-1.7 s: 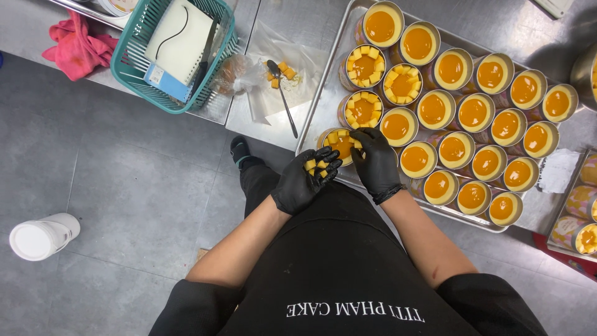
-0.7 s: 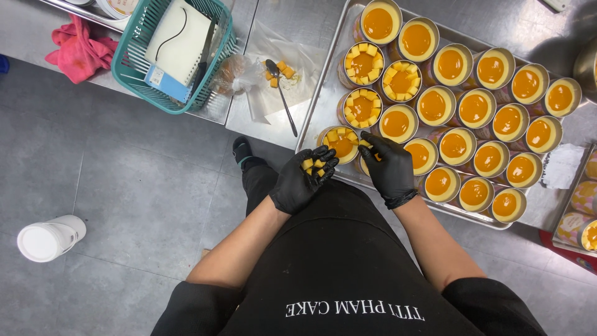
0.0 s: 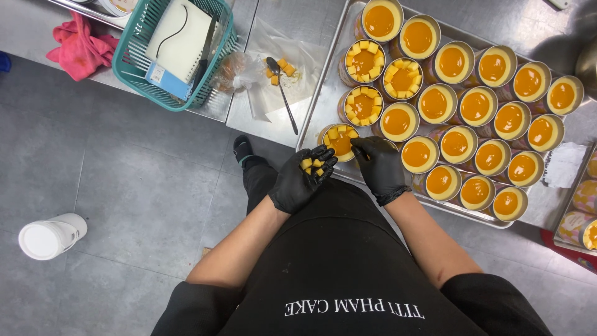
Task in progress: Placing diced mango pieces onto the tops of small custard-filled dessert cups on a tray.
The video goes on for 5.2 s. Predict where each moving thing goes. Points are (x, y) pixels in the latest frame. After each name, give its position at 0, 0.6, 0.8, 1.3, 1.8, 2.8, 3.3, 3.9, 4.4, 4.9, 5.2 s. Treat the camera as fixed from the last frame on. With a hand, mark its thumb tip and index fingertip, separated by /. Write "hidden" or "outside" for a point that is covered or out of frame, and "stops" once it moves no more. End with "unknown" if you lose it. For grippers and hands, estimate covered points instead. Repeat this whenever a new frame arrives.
left hand: (306, 151)/(327, 148) (307, 152)/(326, 148) (308, 152)/(328, 146) (306, 145)/(334, 146) (303, 150)/(321, 150) (299, 152)/(315, 148) (299, 149)/(319, 144) (309, 150)/(322, 154) (306, 146)/(326, 144) (296, 146)/(315, 139) (294, 145)/(312, 134)
right hand: (354, 150)/(354, 141) (355, 141)/(354, 136) (351, 139)/(350, 132) (314, 174)/(308, 157) (338, 159)/(338, 142) (356, 160)/(348, 153) (359, 160)/(351, 154) (322, 166)/(323, 155) (343, 153)/(342, 144) (350, 161)/(345, 157) (321, 172)/(322, 156)

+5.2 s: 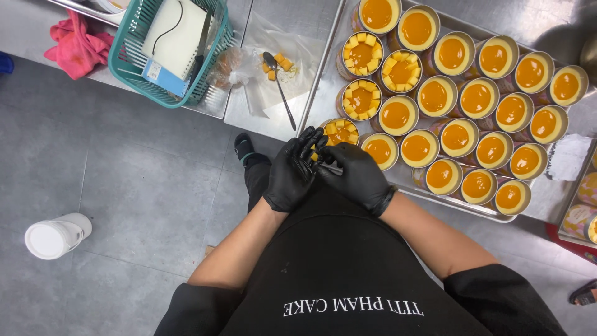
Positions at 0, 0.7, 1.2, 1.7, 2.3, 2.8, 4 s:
handful of diced mango: hidden hidden hidden hidden hidden (596, 51) (343, 138)
left hand: (295, 141)/(314, 130) (385, 145)/(399, 137) (580, 159)/outside (511, 165)/(518, 144) (400, 205)/(399, 192) (408, 207)/(409, 193) (331, 123)/(349, 108)
right hand: (322, 169)/(323, 152) (405, 151)/(395, 140) (547, 148)/(540, 136) outside (542, 44)/(558, 34) outside/(592, 33) (384, 132)/(367, 117)

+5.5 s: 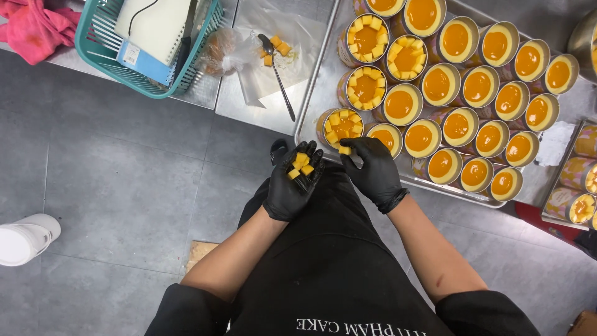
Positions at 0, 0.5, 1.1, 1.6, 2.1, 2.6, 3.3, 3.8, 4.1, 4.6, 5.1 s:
metal spoon: (278, 77) (278, 77) (278, 77) (278, 77) (274, 60) (421, 49) (382, 126) (374, 130) (371, 131) (371, 137) (366, 136)
handful of diced mango: (300, 165) (298, 165) (298, 165) (287, 164) (243, 177) (261, 161) (274, 162) stops
left hand: (293, 151)/(305, 144) (290, 150)/(301, 143) (291, 151)/(300, 145) (278, 151)/(287, 143) (230, 167)/(237, 156) (247, 148)/(255, 139) (264, 149)/(273, 140) stops
right hand: (343, 156)/(346, 143) (338, 154)/(338, 140) (345, 149)/(347, 143) (331, 125)/(334, 123) (285, 86)/(291, 88) (460, 72)/(460, 65) (398, 122)/(394, 116) (384, 132)/(383, 124) (378, 135)/(379, 125) (370, 142)/(372, 130) (365, 144)/(365, 132)

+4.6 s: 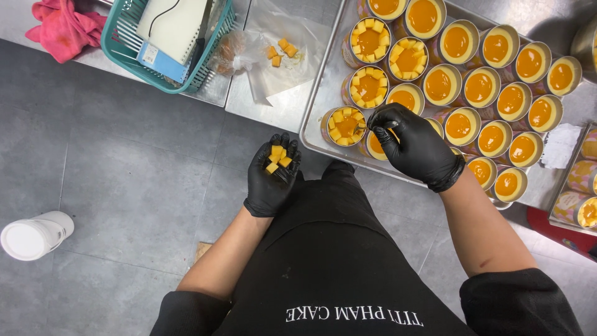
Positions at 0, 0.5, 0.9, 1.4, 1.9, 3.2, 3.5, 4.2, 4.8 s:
metal spoon: (375, 128) (370, 128) (368, 130) (368, 128) (366, 90) (368, 118) (369, 118) (302, 59) (290, 68)
handful of diced mango: (278, 159) (277, 158) (277, 157) (277, 157) (271, 154) (266, 155) (266, 155) (265, 156) (251, 153)
left hand: (268, 145)/(277, 136) (268, 144)/(277, 135) (268, 145)/(275, 135) (268, 144)/(276, 135) (259, 143)/(267, 133) (255, 143)/(263, 132) (255, 143)/(262, 133) (250, 145)/(258, 133) (236, 141)/(248, 130)
right hand: (374, 135)/(375, 123) (369, 137)/(369, 125) (366, 138)/(367, 125) (367, 139)/(368, 126) (379, 90)/(377, 83) (364, 124)/(364, 114) (365, 122)/(365, 113) (326, 33)/(313, 38) (315, 68)/(308, 52)

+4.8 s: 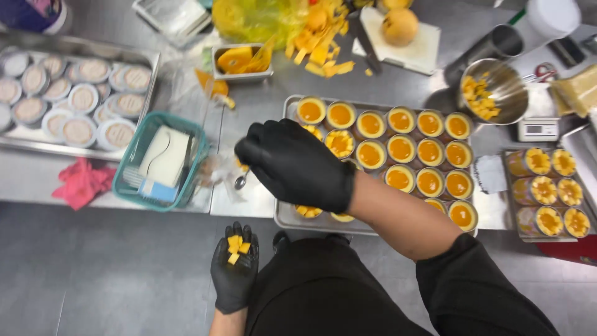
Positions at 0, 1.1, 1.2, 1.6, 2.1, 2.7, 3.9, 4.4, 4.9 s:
handful of diced mango: (237, 248) (314, 233) (314, 234) (309, 242) (314, 237) (319, 241) (306, 244) (315, 239) (313, 250)
left hand: (223, 241)/(231, 229) (315, 211)/(332, 209) (317, 218)/(335, 219) (310, 223)/(328, 227) (309, 227)/(325, 229) (310, 226)/(323, 224) (297, 229)/(310, 222) (302, 224)/(318, 215) (303, 230)/(317, 229)
right hand: (260, 175)/(253, 166) (325, 245)/(324, 219) (325, 246)/(323, 228) (325, 253)/(320, 230) (324, 252)/(323, 225) (336, 229)/(330, 213) (355, 201)/(343, 188) (326, 246)/(319, 217) (321, 247)/(312, 229)

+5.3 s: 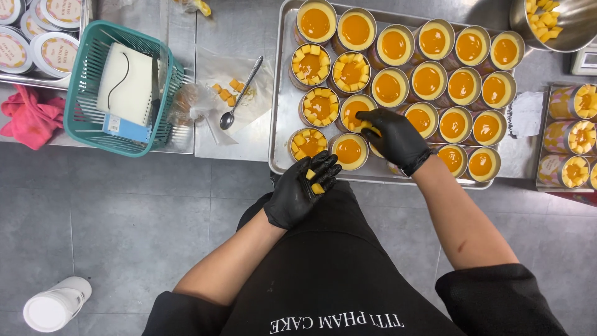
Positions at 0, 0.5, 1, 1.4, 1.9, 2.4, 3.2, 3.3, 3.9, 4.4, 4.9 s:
handful of diced mango: (313, 182) (311, 181) (310, 181) (310, 180) (309, 174) (306, 167) (303, 169) (303, 169) (303, 168) (306, 168) hidden
mango cube: (317, 189) (314, 188) (313, 188) (313, 187) (312, 181) (332, 165) hidden hidden hidden hidden hidden
left hand: (307, 159)/(328, 152) (303, 159)/(323, 152) (301, 159)/(322, 152) (300, 158)/(321, 150) (306, 160)/(326, 145) (301, 154)/(320, 144) (298, 156)/(317, 145) (298, 156)/(317, 145) (298, 156)/(316, 145) (300, 154)/(321, 144) (301, 156)/(319, 156)
right hand: (360, 136)/(356, 117) (363, 137)/(354, 121) (372, 129)/(358, 117) (370, 129)/(361, 123) (314, 200)/(306, 170) (336, 171)/(329, 152) (369, 122)/(369, 112) (368, 122)/(369, 113) (371, 119)/(375, 117) (358, 123)/(364, 120) (323, 183)/(309, 166)

